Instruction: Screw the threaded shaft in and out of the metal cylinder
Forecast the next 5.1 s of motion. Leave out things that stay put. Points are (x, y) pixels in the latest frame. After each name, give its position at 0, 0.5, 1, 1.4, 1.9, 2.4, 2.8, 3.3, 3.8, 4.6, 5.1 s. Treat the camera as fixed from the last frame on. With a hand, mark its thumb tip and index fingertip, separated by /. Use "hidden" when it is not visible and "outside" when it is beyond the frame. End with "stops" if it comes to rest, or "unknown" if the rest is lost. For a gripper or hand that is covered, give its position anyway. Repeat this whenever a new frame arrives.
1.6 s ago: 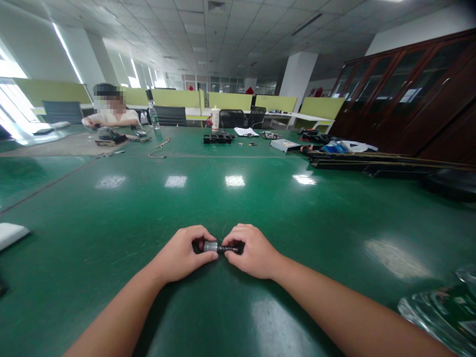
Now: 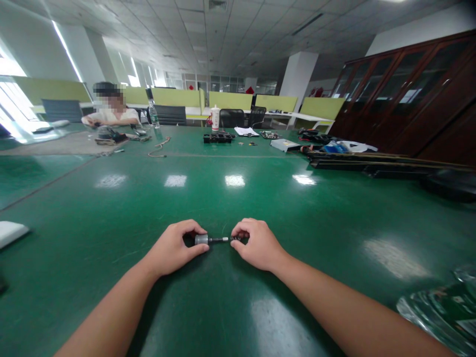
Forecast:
silver metal cylinder: (202, 239) (209, 244) (210, 246) (210, 246) (210, 246) (209, 247) (209, 246) (209, 244) (204, 243) (204, 241) (208, 247)
dark threaded shaft: (239, 238) (229, 244) (230, 245) (230, 247) (230, 247) (230, 248) (230, 248) (231, 246) (230, 243) (233, 241) (230, 247)
left hand: (208, 246)/(206, 240) (213, 254)/(213, 243) (214, 254)/(216, 245) (214, 255)/(214, 246) (214, 254)/(213, 247) (214, 255)/(212, 248) (215, 254)/(213, 246) (213, 252)/(211, 246) (209, 250)/(208, 244) (208, 248)/(207, 242) (214, 254)/(214, 245)
right hand: (234, 242)/(232, 241) (225, 250)/(220, 244) (223, 250)/(220, 246) (221, 254)/(218, 248) (220, 254)/(218, 249) (223, 254)/(220, 250) (224, 254)/(221, 250) (225, 251)/(225, 248) (227, 248)/(226, 245) (227, 246)/(224, 241) (223, 252)/(220, 248)

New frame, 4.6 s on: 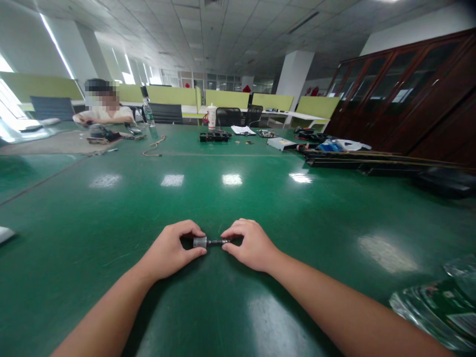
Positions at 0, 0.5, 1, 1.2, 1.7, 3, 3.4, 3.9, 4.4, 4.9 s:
silver metal cylinder: (200, 242) (205, 247) (206, 249) (207, 249) (207, 249) (203, 246) (200, 243) (200, 243) (200, 242) (206, 248)
left hand: (205, 249)/(204, 243) (211, 255)/(211, 246) (210, 258)/(211, 248) (212, 259)/(211, 248) (212, 259)/(211, 248) (209, 254)/(208, 245) (207, 252)/(203, 244) (207, 251)/(204, 243) (207, 251)/(204, 242) (214, 256)/(212, 247)
right hand: (224, 247)/(221, 241) (220, 253)/(217, 249) (218, 257)/(215, 251) (220, 256)/(216, 251) (221, 257)/(218, 252) (223, 251)/(222, 247) (229, 245)/(228, 243) (232, 244)/(230, 242) (232, 244)/(230, 242) (219, 253)/(218, 249)

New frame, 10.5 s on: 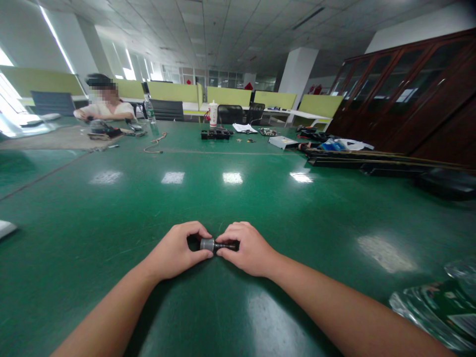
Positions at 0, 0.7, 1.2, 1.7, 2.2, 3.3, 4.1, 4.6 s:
silver metal cylinder: (207, 244) (206, 244) (206, 245) (205, 243) (202, 241) (197, 237) (205, 244) (207, 242)
dark threaded shaft: (228, 245) (227, 246) (228, 246) (228, 245) (226, 243) (233, 235) (225, 245) (226, 243)
left hand: (210, 252)/(210, 244) (210, 253)/(209, 244) (209, 253)/(210, 244) (210, 251)/(208, 243) (205, 248)/(205, 241) (202, 244)/(200, 239) (208, 252)/(206, 244) (210, 249)/(207, 242)
right hand: (218, 253)/(215, 246) (219, 255)/(218, 249) (219, 254)/(219, 249) (220, 250)/(221, 247) (223, 248)/(223, 245) (226, 240)/(225, 236) (217, 254)/(214, 246) (217, 251)/(215, 243)

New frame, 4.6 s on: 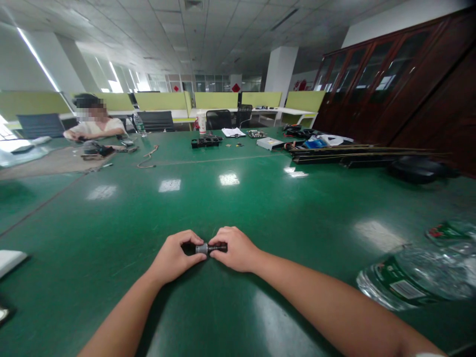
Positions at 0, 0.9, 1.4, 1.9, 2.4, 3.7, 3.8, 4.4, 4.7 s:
silver metal cylinder: (201, 249) (202, 249) (202, 248) (202, 248) (201, 248) (196, 240) (196, 240) (200, 244) (202, 244)
dark threaded shaft: (219, 248) (219, 247) (219, 246) (219, 247) (219, 247) (228, 235) (228, 236) (219, 242) (219, 244)
left hand: (204, 255)/(201, 249) (204, 255)/(201, 249) (203, 256)/(202, 248) (204, 255)/(201, 249) (204, 254)/(200, 249) (200, 245)/(198, 240) (200, 245)/(197, 241) (205, 249)/(204, 244) (204, 249)/(203, 243)
right hand: (211, 255)/(208, 249) (211, 253)/(208, 249) (213, 253)/(209, 249) (213, 255)/(209, 249) (212, 253)/(210, 249) (223, 238)/(222, 236) (222, 240)/(221, 237) (214, 246)/(209, 239) (213, 252)/(209, 245)

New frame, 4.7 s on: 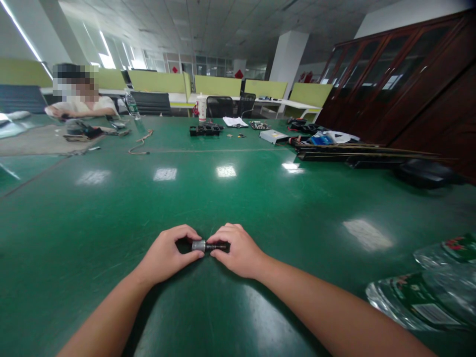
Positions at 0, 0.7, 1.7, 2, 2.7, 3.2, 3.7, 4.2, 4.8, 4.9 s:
silver metal cylinder: (199, 246) (200, 248) (197, 249) (196, 247) (191, 238) (200, 245) stops
dark threaded shaft: (219, 246) (219, 248) (218, 250) (219, 246) (231, 233) (220, 244) stops
left hand: (201, 252)/(201, 245) (204, 253)/(199, 249) (201, 254)/(196, 250) (199, 252)/(196, 248) (196, 242)/(194, 236) (203, 253)/(200, 245) stops
right hand: (211, 254)/(207, 246) (211, 255)/(209, 249) (213, 257)/(212, 252) (214, 253)/(214, 249) (224, 238)/(225, 236) (214, 250)/(209, 240) (211, 251)/(208, 246) (211, 252)/(208, 246) (215, 251)/(211, 248) (216, 251)/(212, 247)

